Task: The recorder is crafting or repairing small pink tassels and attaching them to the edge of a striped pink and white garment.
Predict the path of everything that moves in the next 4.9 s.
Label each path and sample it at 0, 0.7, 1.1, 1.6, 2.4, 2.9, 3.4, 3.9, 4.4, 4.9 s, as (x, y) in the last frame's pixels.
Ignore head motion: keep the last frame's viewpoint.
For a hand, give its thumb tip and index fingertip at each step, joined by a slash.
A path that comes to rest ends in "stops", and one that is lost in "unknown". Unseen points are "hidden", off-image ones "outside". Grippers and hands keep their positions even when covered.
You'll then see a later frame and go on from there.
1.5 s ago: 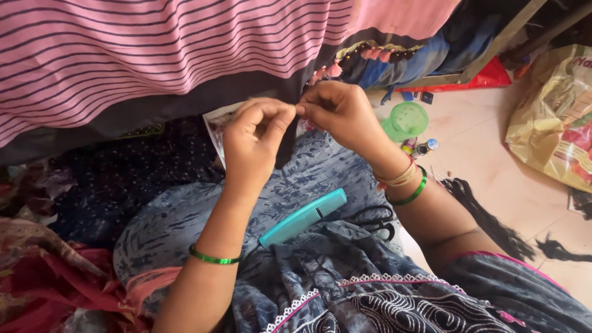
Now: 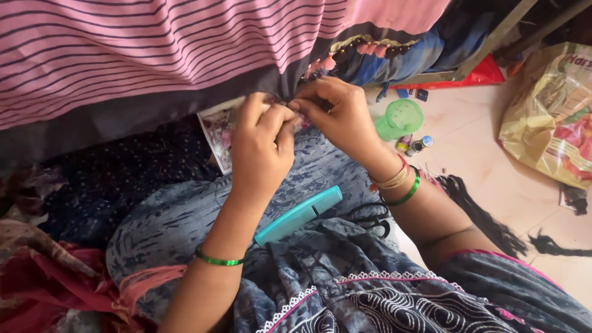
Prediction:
black thread tassel: (280, 104) (286, 126) (289, 139) (289, 108) (289, 134) (270, 127) (271, 131) (273, 135) (280, 138) (290, 146)
thin gold thread: hidden hidden hidden hidden (289, 110) (273, 105) (293, 101) (264, 84) (294, 111) (289, 116)
left hand: (296, 119)/(288, 118) (293, 118)/(290, 116) (281, 112)/(277, 115) (290, 129)/(287, 127) (271, 120)/(274, 104) (258, 105)/(252, 108) (286, 106)/(285, 102) (270, 105)/(267, 107) (287, 113)/(284, 113) (271, 112)/(266, 116)
right hand: (298, 104)/(299, 98) (304, 112)/(291, 103) (293, 113)/(279, 102) (300, 95)/(296, 94) (307, 109)/(309, 104) (311, 112)/(285, 108) (304, 106)/(299, 98) (286, 103)/(271, 95) (297, 123)/(294, 105) (313, 110)/(318, 107)

